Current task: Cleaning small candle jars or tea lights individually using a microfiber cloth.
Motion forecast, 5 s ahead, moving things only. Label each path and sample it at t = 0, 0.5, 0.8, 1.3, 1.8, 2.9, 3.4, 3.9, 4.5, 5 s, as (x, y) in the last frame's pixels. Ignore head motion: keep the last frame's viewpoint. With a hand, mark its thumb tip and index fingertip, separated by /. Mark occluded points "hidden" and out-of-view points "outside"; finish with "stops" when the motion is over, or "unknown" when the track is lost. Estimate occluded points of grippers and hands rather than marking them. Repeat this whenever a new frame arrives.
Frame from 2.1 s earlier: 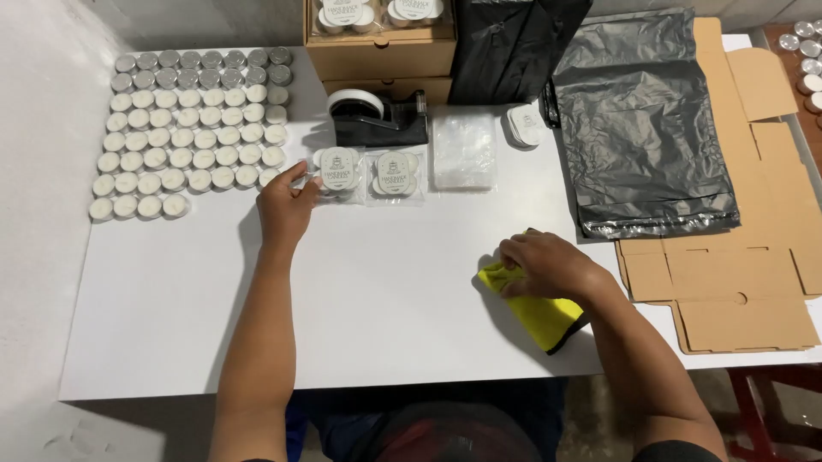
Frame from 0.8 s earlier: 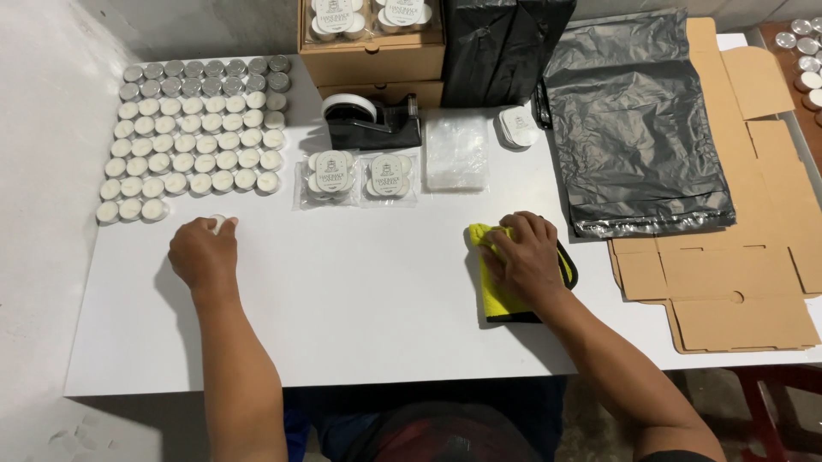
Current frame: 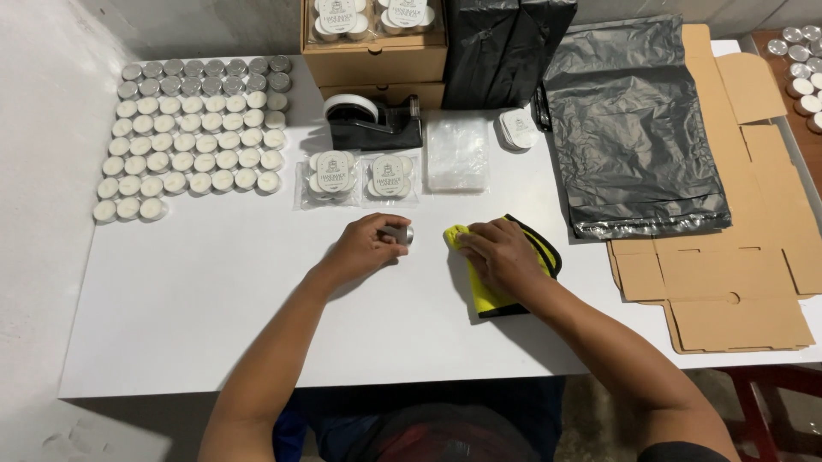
yellow microfiber cloth: (498, 277) (484, 280) (481, 285) (482, 282) (483, 286) (485, 289) (486, 287) (483, 279) (481, 284) (478, 285)
white tea light candle: (402, 235) (425, 240) (423, 243) (428, 245) (424, 246) stops
left hand: (407, 258)/(409, 229) (423, 259)/(426, 231) (424, 257)/(426, 234) (425, 264)/(430, 241) (423, 257)/(427, 236) (424, 264)/(428, 243) (426, 263)/(430, 242) (427, 267)/(432, 245) stops
right hand: (465, 250)/(461, 241) (452, 246)/(446, 234) (442, 258)/(435, 244) (450, 255)/(441, 243) (445, 263)/(435, 250) (446, 267)/(437, 258) (447, 262)/(441, 254) (449, 254)/(441, 246) (443, 263)/(433, 254) (443, 260)/(433, 252)

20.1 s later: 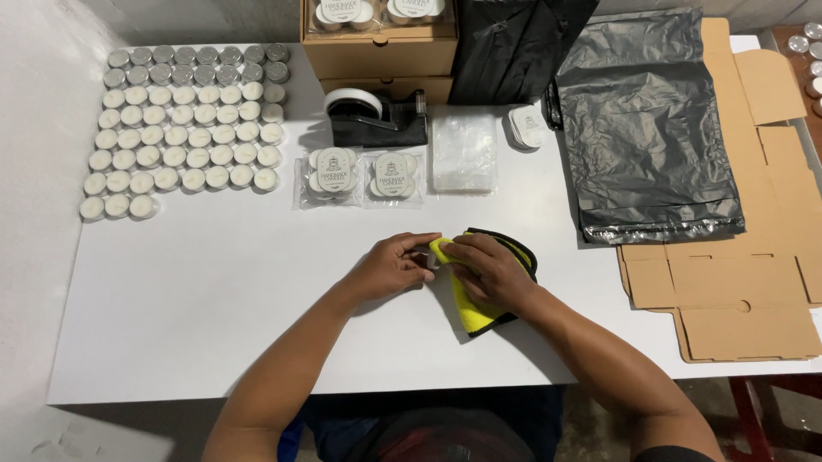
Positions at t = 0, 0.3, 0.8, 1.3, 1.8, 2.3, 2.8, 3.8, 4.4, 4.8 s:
yellow microfiber cloth: (484, 291) (484, 292) (483, 291) (483, 292) (483, 292) (483, 292) (489, 292) (488, 298) (507, 287) (534, 279)
white tea light candle: (432, 261) (433, 258) (433, 259) (432, 258) (432, 258) (432, 257) (430, 252) (432, 251) (431, 246) (409, 226)
left hand: (432, 285)/(437, 240) (438, 278)/(440, 235) (438, 284)/(440, 238) (433, 273)/(439, 236) (431, 265)/(440, 232) (437, 269)/(439, 243) (428, 267)/(434, 238) (428, 268)/(434, 238) (426, 265)/(432, 238) (411, 239)/(402, 206)
right hand: (454, 264)/(442, 246) (456, 265)/(443, 246) (455, 262)/(443, 244) (452, 264)/(440, 246) (453, 266)/(441, 247) (454, 265)/(441, 247) (458, 267)/(445, 251) (454, 275)/(443, 260) (471, 262)/(460, 247) (505, 249)/(495, 230)

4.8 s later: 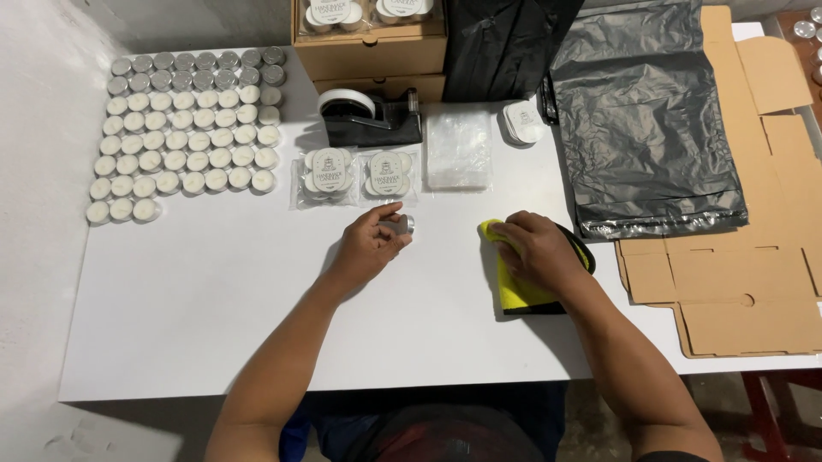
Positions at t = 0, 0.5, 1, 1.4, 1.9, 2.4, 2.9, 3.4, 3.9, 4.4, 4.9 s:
yellow microfiber cloth: (532, 276) (549, 283) (614, 299) (602, 302) (583, 304) (572, 296) (522, 285) (512, 281) (504, 281) (494, 280) (481, 287)
white tea light candle: (405, 225) (431, 185) (494, 161) (511, 162) stops
white tea light candle: (145, 210) (145, 210) (145, 210) (145, 210) (145, 210) (145, 210) (157, 215) (237, 232) (340, 243) (420, 236) (427, 243)
left hand: (407, 238)/(399, 205) (434, 203)/(426, 180) (488, 177)/(490, 161) (507, 171)/(507, 155) (417, 201)/(414, 194) (173, 215)/(152, 201) (172, 223)/(162, 211) (246, 242)/(228, 223) (347, 254)/(346, 229) (421, 257)/(423, 229) (429, 263)/(431, 237)
right hand: (503, 246)/(492, 227) (527, 250)/(523, 238) (593, 268)/(587, 258) (571, 273)/(566, 263) (557, 275)/(551, 266) (543, 262)/(536, 252) (493, 251)/(484, 230) (477, 250)/(467, 240) (472, 255)/(462, 233) (458, 249)/(450, 232) (448, 256)/(440, 241)

